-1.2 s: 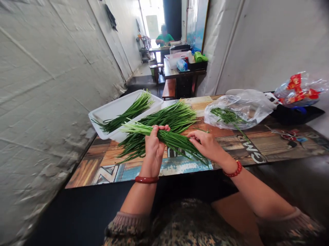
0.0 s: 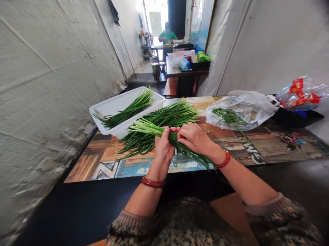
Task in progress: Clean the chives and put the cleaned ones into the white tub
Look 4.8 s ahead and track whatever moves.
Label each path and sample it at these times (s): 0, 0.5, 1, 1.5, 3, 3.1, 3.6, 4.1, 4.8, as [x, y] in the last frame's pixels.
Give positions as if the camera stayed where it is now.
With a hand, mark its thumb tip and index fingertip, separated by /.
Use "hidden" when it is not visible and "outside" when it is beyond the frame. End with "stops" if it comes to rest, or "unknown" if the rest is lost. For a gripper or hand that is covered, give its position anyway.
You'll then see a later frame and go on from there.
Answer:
large bunch of green chives: [170, 137] [170, 137] [170, 133] [168, 131] [174, 126] [175, 127] [167, 130] [165, 131] [162, 130]
left hand: [171, 126]/[168, 128] [157, 125]/[161, 126] [156, 123]/[158, 122] [154, 121]/[156, 122] [162, 116]/[164, 120] [163, 117]/[165, 120] [155, 121]/[157, 123] [153, 121]/[154, 123] [149, 119]/[150, 124]
right hand: [179, 140]/[181, 141] [221, 112]/[217, 109] [220, 122]/[216, 117] [221, 125]/[204, 130] [227, 110]/[222, 104] [229, 107]/[223, 103] [226, 111]/[228, 104] [221, 130]/[201, 135] [217, 138]/[210, 136]

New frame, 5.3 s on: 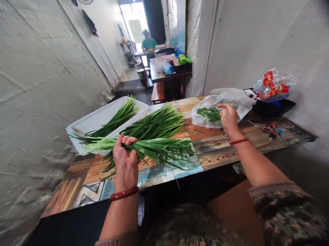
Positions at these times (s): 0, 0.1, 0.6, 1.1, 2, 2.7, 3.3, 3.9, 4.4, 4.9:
large bunch of green chives: [139, 146] [142, 148] [143, 151] [138, 148] [95, 124] [111, 121] [112, 125] stops
left hand: [124, 132]/[123, 140] [123, 134]/[122, 140] [120, 131]/[125, 137] [125, 132]/[129, 138] [129, 115]/[126, 110] [131, 120]/[127, 115] [171, 134]/[173, 135] [169, 136]/[171, 137] [168, 138]/[171, 139] [169, 132]/[171, 133]
right hand: [223, 109]/[216, 107] [224, 106]/[220, 103] [188, 135]/[180, 133] [196, 132]/[193, 131] [178, 134]/[176, 134] [178, 132]/[175, 132] [181, 127]/[179, 127] [183, 116]/[181, 117] [180, 129]/[179, 130] [183, 131]/[183, 131]

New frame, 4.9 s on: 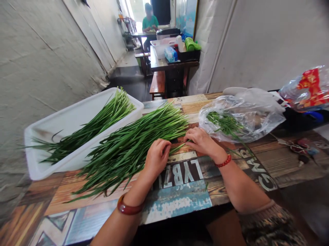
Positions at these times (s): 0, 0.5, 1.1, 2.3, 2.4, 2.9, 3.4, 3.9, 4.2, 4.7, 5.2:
small bunch of green chives: hidden [136, 173] [134, 168] [133, 169] [133, 169] [133, 169] [132, 169] [129, 171] [129, 171] [127, 171] [133, 171]
left hand: [169, 146]/[172, 146] [174, 151]/[174, 154] [166, 144]/[169, 143] [166, 144]/[167, 147] [166, 143]/[168, 145] [167, 145]/[168, 149] [162, 141]/[162, 143] [157, 139]/[161, 141] [157, 139]/[161, 141] [158, 141]/[162, 142] [170, 148]/[168, 155]
right hand: [187, 143]/[186, 143] [184, 137]/[183, 140] [186, 136]/[185, 138] [185, 140]/[184, 141] [184, 139]/[182, 141] [187, 131]/[182, 134] [185, 143]/[184, 146] [205, 139]/[204, 143] [180, 142]/[183, 144] [180, 142]/[181, 145] [185, 135]/[182, 141]

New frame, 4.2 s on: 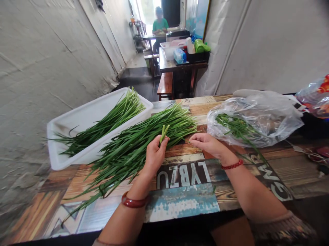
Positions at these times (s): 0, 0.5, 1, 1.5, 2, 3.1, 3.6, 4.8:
left hand: [166, 139]/[169, 141] [167, 141]/[170, 142] [178, 148]/[176, 155] [180, 149]/[178, 157] [174, 144]/[172, 150] [171, 142]/[172, 142] [171, 141]/[174, 142] [175, 144]/[178, 144]
right hand: [189, 142]/[190, 145] [189, 143]/[189, 146] [194, 135]/[190, 141] [191, 138]/[189, 138] [201, 128]/[197, 127] [199, 136]/[196, 137] [193, 137]/[192, 139] [196, 147]/[196, 146]

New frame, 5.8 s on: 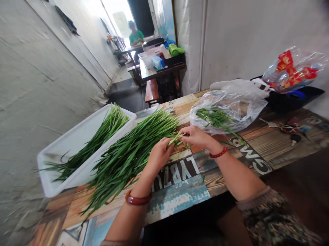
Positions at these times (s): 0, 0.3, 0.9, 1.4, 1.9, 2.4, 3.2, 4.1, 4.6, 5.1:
small bunch of green chives: [139, 169] [143, 164] [142, 164] [137, 164] [135, 169] [135, 170] [141, 167] [132, 169] stops
left hand: [174, 144]/[177, 143] [172, 139]/[172, 141] [170, 138]/[172, 138] [163, 139]/[161, 145] [164, 142]/[164, 143] [163, 142]/[162, 147] [169, 146]/[171, 141] [158, 140]/[158, 146] stops
right hand: [179, 139]/[178, 140] [176, 135]/[175, 131] [175, 134]/[176, 133] [185, 123]/[181, 123] [183, 137]/[182, 137] [185, 136]/[184, 137] [174, 140]/[174, 141] [172, 142]/[172, 143] [184, 131]/[181, 130] [176, 134]/[174, 135]

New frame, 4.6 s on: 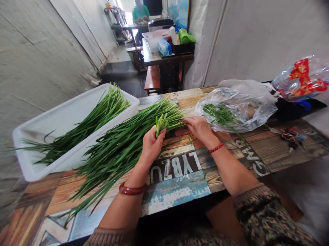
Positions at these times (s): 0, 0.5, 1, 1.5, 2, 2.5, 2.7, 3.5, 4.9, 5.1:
left hand: [164, 131]/[163, 136] [164, 130]/[164, 135] [171, 136]/[175, 129] [168, 133]/[167, 138] [164, 130]/[164, 134] [165, 131]/[164, 134] [165, 131]/[164, 134] [165, 131]/[163, 135] [170, 133]/[169, 137] [170, 133]/[169, 136]
right hand: [188, 125]/[185, 123] [180, 127]/[178, 128] [182, 131]/[179, 133] [193, 116]/[188, 117] [185, 125]/[182, 124] [185, 123]/[182, 123] [180, 129]/[178, 129] [187, 128]/[188, 129] [190, 140]/[190, 141] [191, 146]/[192, 147]

